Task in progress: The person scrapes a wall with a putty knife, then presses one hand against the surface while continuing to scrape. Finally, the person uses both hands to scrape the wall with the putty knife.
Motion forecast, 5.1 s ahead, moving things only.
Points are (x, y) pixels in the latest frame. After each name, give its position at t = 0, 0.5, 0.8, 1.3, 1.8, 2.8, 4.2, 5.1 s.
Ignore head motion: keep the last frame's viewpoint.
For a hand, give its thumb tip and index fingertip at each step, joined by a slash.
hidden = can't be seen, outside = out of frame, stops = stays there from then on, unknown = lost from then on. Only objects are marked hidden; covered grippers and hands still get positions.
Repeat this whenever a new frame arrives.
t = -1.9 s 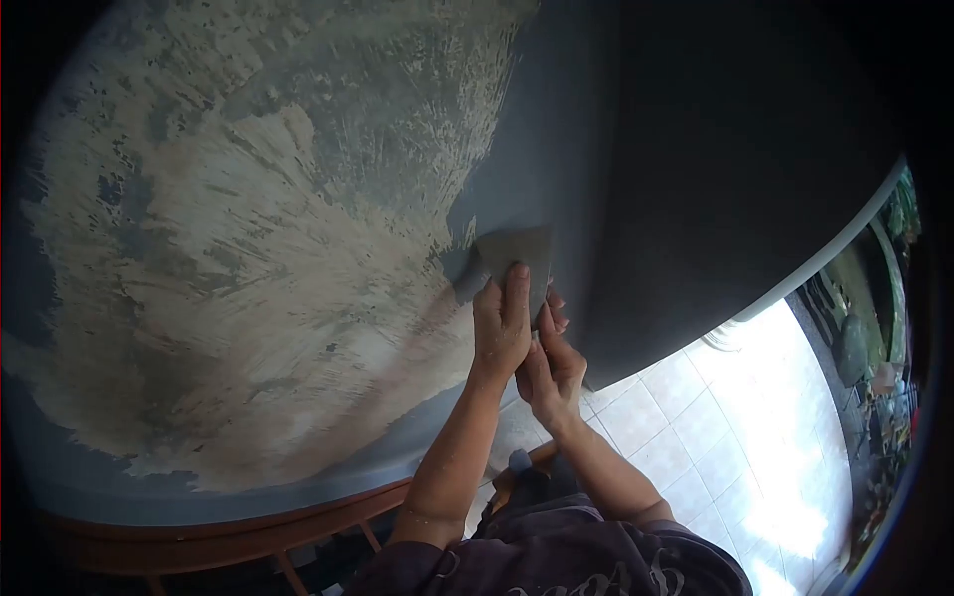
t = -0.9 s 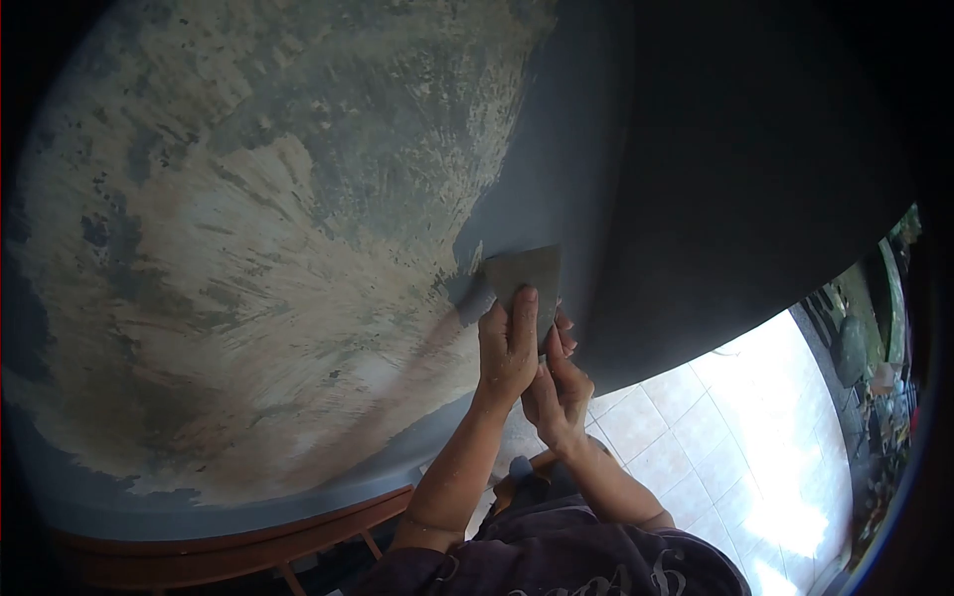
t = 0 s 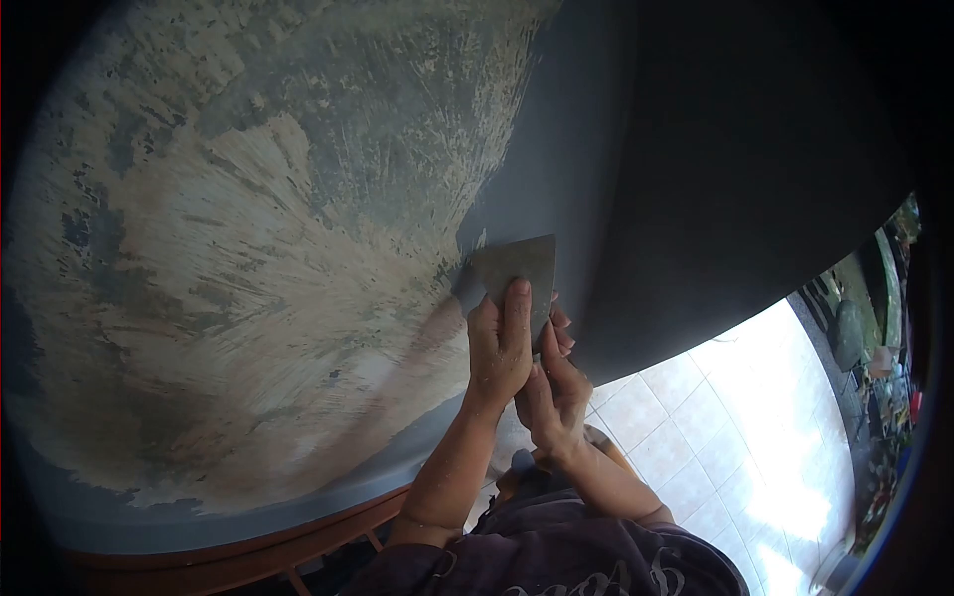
metal putty knife: (519, 271) (521, 275) (515, 270) (525, 249) (523, 262) (553, 218) (532, 267) (521, 284)
left hand: (521, 279)/(553, 297) (524, 279)/(554, 296) (521, 278)/(548, 295) (526, 253)/(558, 276) (529, 268)/(557, 287) (564, 220)/(588, 255) (535, 286)/(560, 288) (522, 302)/(552, 310)
right hand: (532, 365)/(548, 314) (536, 371)/(548, 319) (531, 369)/(542, 318) (540, 354)/(554, 301) (537, 366)/(548, 313) (553, 336)/(576, 277) (535, 362)/(548, 310) (530, 373)/(548, 321)

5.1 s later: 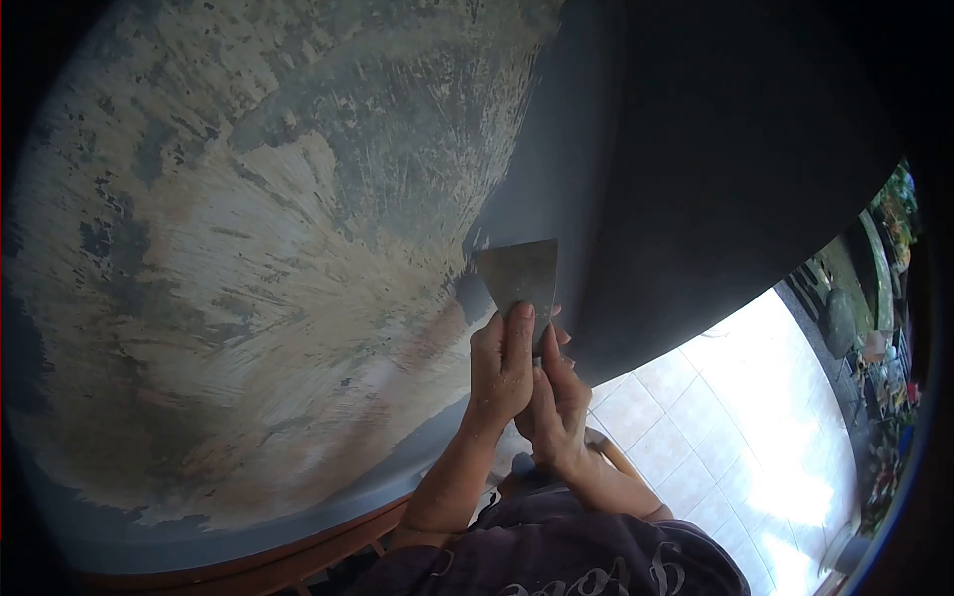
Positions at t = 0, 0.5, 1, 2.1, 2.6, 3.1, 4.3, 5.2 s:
metal putty knife: (522, 288) (525, 279) (553, 248) (556, 229) (526, 277) stops
left hand: (524, 303)/(552, 310) (529, 293)/(553, 304) (562, 259)/(581, 277) (565, 241)/(583, 260) (530, 291)/(554, 301) (531, 287)/(555, 298) (532, 295)/(555, 303) (532, 296)/(554, 307)
right hand: (534, 370)/(548, 321) (535, 364)/(544, 317) (561, 339)/(563, 291) (560, 325)/(565, 274) (539, 364)/(547, 317) stops

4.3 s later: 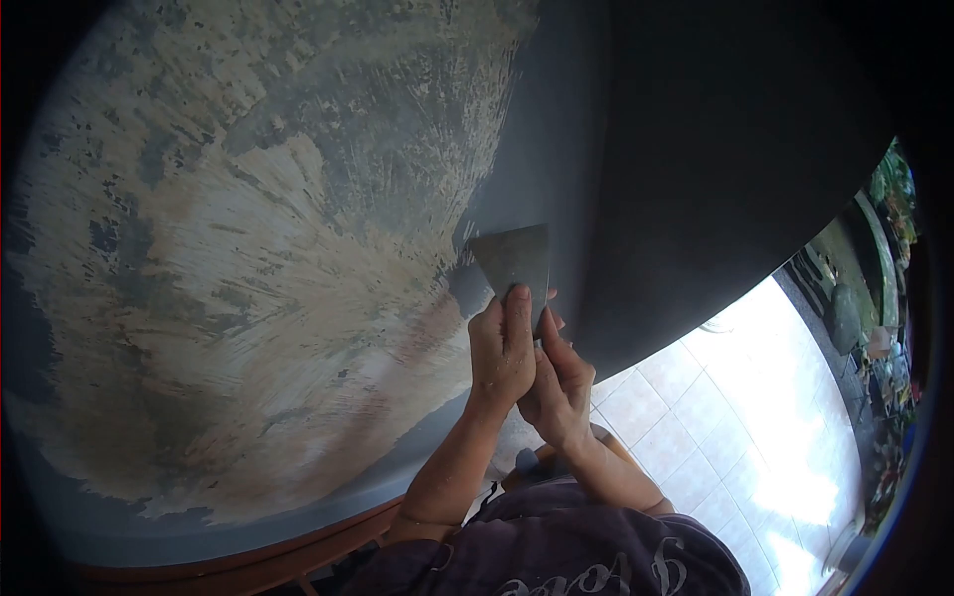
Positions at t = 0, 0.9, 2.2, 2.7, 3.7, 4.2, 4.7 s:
metal putty knife: (516, 271) (516, 271) (521, 269) (533, 238) (518, 268) (527, 261) (528, 263)
left hand: (522, 286)/(547, 294) (522, 287)/(546, 298) (526, 279)/(549, 296) (539, 251)/(561, 269) (524, 279)/(547, 296) (532, 274)/(557, 296) (531, 274)/(555, 295)
right hand: (532, 355)/(538, 310) (536, 352)/(539, 308) (535, 353)/(532, 310) (548, 322)/(548, 278) (534, 348)/(534, 306) (538, 341)/(539, 298) (540, 341)/(537, 298)

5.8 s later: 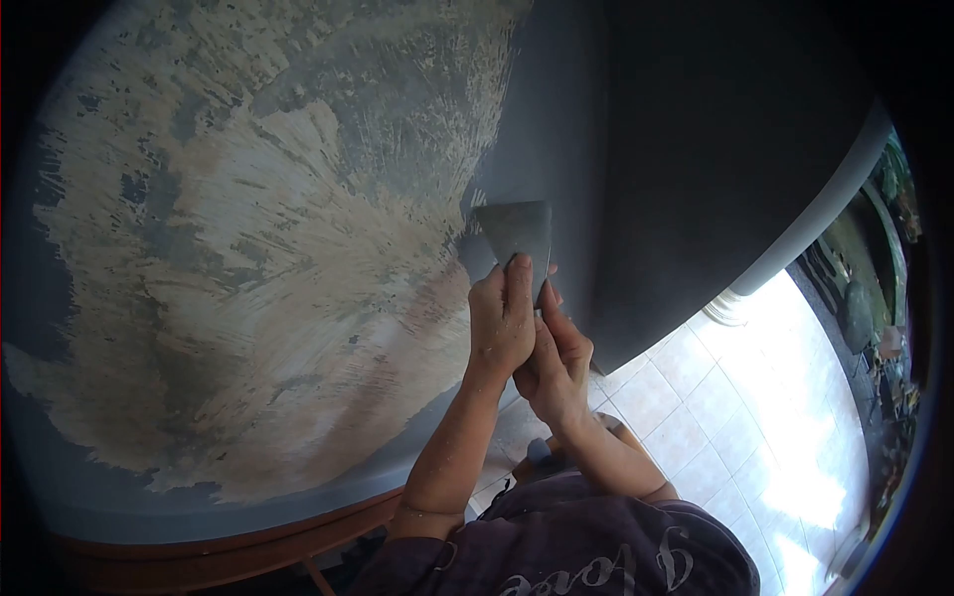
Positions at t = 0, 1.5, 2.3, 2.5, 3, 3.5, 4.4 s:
metal putty knife: (519, 244) (533, 231) (533, 225) (523, 245) (526, 235) (522, 240) (525, 231)
left hand: (522, 251)/(548, 273) (533, 241)/(560, 263) (535, 234)/(560, 257) (525, 251)/(554, 275) (526, 243)/(555, 267) stops

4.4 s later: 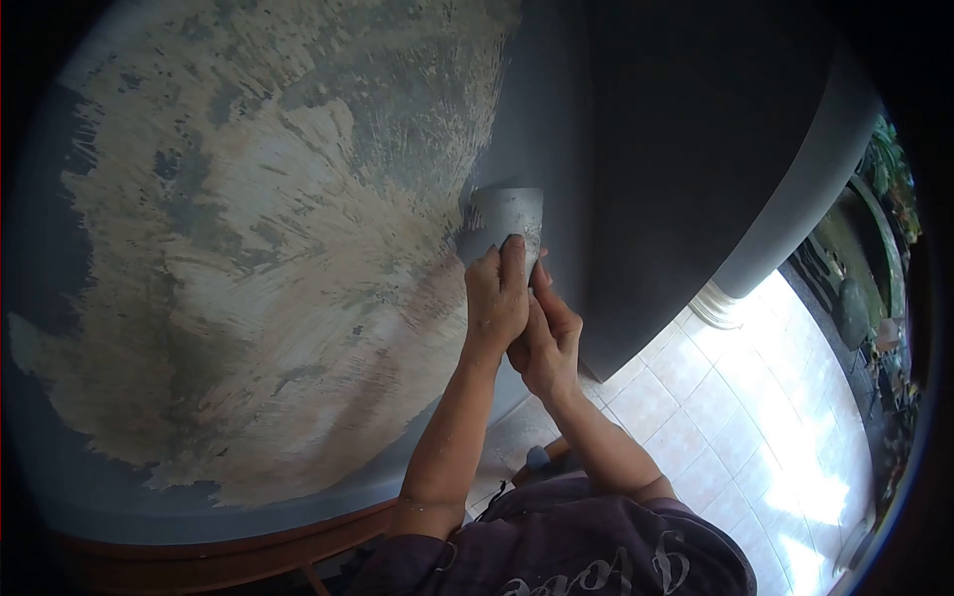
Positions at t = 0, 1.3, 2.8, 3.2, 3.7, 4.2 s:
metal putty knife: (513, 226) (510, 229) (508, 235) (514, 225) (509, 234) (530, 198)
left hand: (514, 235)/(540, 256) (515, 239)/(536, 262) (510, 240)/(535, 263) (520, 229)/(545, 255) (511, 238)/(539, 266) (536, 201)/(559, 230)
right hand: (528, 299)/(526, 260) (527, 300)/(517, 267) (522, 306)/(526, 268) (529, 305)/(528, 269) (517, 314)/(525, 275) (545, 276)/(546, 234)

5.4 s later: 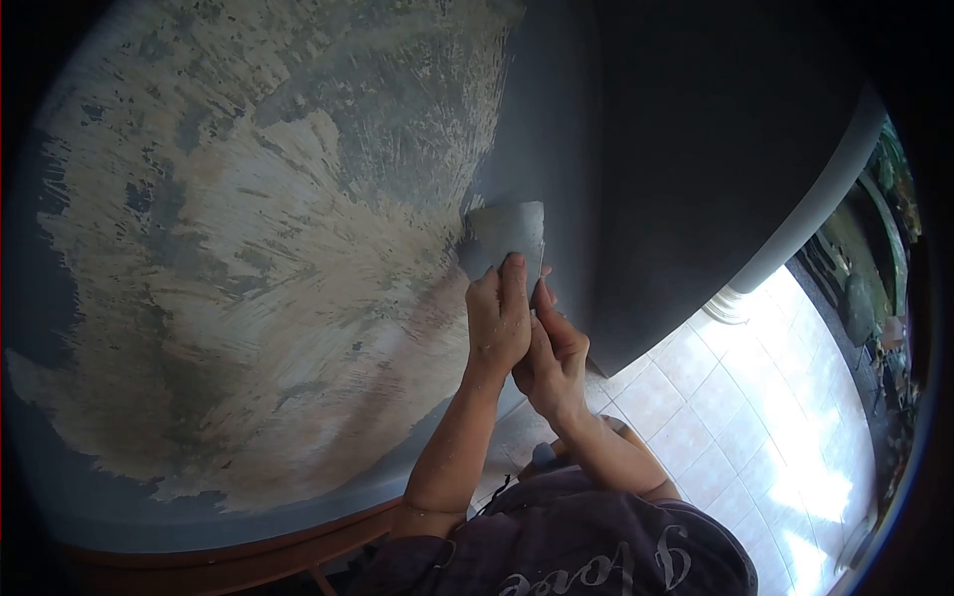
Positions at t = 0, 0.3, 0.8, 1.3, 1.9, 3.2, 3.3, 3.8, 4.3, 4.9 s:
metal putty knife: (511, 244) (521, 233) (520, 234) (521, 227) (508, 242) (537, 182) (537, 203) (509, 248) (513, 238) (520, 235)
left hand: (516, 250)/(545, 274) (526, 239)/(554, 264) (524, 243)/(552, 268) (527, 235)/(555, 260) (516, 249)/(541, 271) (542, 192)/(568, 224) (540, 210)/(566, 236) (512, 254)/(542, 279) (516, 246)/(545, 272) (523, 242)/(552, 268)
right hand: (527, 324)/(529, 287) (539, 314)/(538, 276) (533, 318)/(527, 285) (540, 307)/(538, 265) (529, 318)/(528, 280) (555, 270)/(547, 228) (553, 284)/(549, 242) (532, 324)/(531, 283) (537, 314)/(535, 276) (537, 317)/(538, 280)

